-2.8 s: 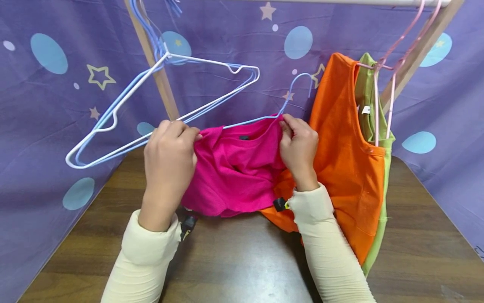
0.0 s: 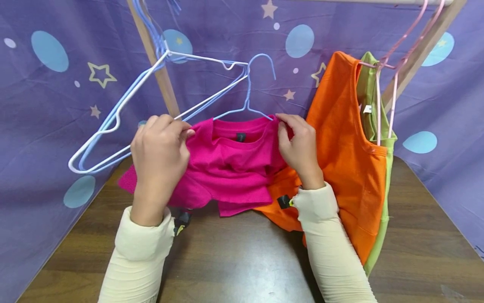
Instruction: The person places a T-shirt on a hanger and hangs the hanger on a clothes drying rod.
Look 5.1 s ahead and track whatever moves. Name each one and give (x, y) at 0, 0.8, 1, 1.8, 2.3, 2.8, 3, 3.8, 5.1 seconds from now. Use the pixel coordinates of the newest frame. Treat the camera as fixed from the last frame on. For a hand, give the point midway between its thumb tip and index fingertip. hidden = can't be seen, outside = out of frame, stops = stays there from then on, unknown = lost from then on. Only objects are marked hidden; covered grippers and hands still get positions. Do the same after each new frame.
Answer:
blue wire hanger: (247, 108) (262, 118) (264, 117) (267, 117) (267, 116) (270, 115) (266, 117) (251, 111) (249, 110)
left hand: (182, 127) (197, 133) (193, 131) (192, 138) (191, 140) (185, 143) (192, 140) (179, 133) (182, 136)
right hand: (272, 118) (262, 121) (264, 121) (267, 120) (268, 119) (269, 118) (266, 119) (269, 118) (271, 118)

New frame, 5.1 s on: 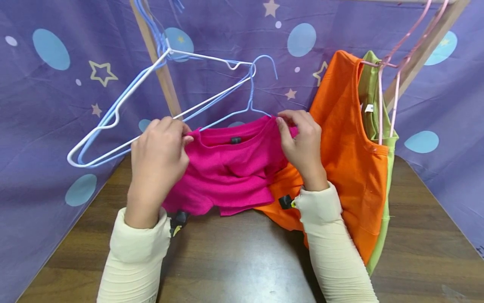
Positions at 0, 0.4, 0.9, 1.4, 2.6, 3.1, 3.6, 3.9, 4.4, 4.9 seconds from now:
magenta T-shirt: (228, 170) (235, 173) (245, 179) (249, 184) (254, 173) (260, 169) (267, 167) (271, 166) (282, 165) (296, 159)
blue wire hanger: (250, 109) (256, 108) (268, 115) (272, 121) (283, 88) (290, 76) (297, 67) (303, 59) (325, 47) (351, 48)
left hand: (183, 135) (193, 142) (211, 151) (221, 161) (226, 151) (195, 146) (173, 143) (177, 137) stops
right hand: (272, 117) (260, 123) (253, 123) (256, 124) (268, 94) (274, 82) (279, 73) (284, 66) (305, 55) (329, 57)

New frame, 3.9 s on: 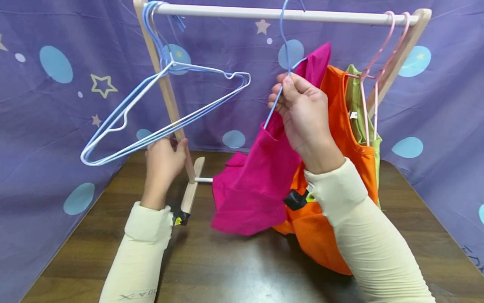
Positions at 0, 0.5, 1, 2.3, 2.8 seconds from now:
magenta T-shirt: (265, 167) (274, 165) (288, 160) (304, 161) (301, 161)
blue wire hanger: (290, 72) (308, 62) (330, 62) (341, 73) (334, 113)
right hand: (274, 77) (292, 68) (313, 70) (336, 85) (309, 72)

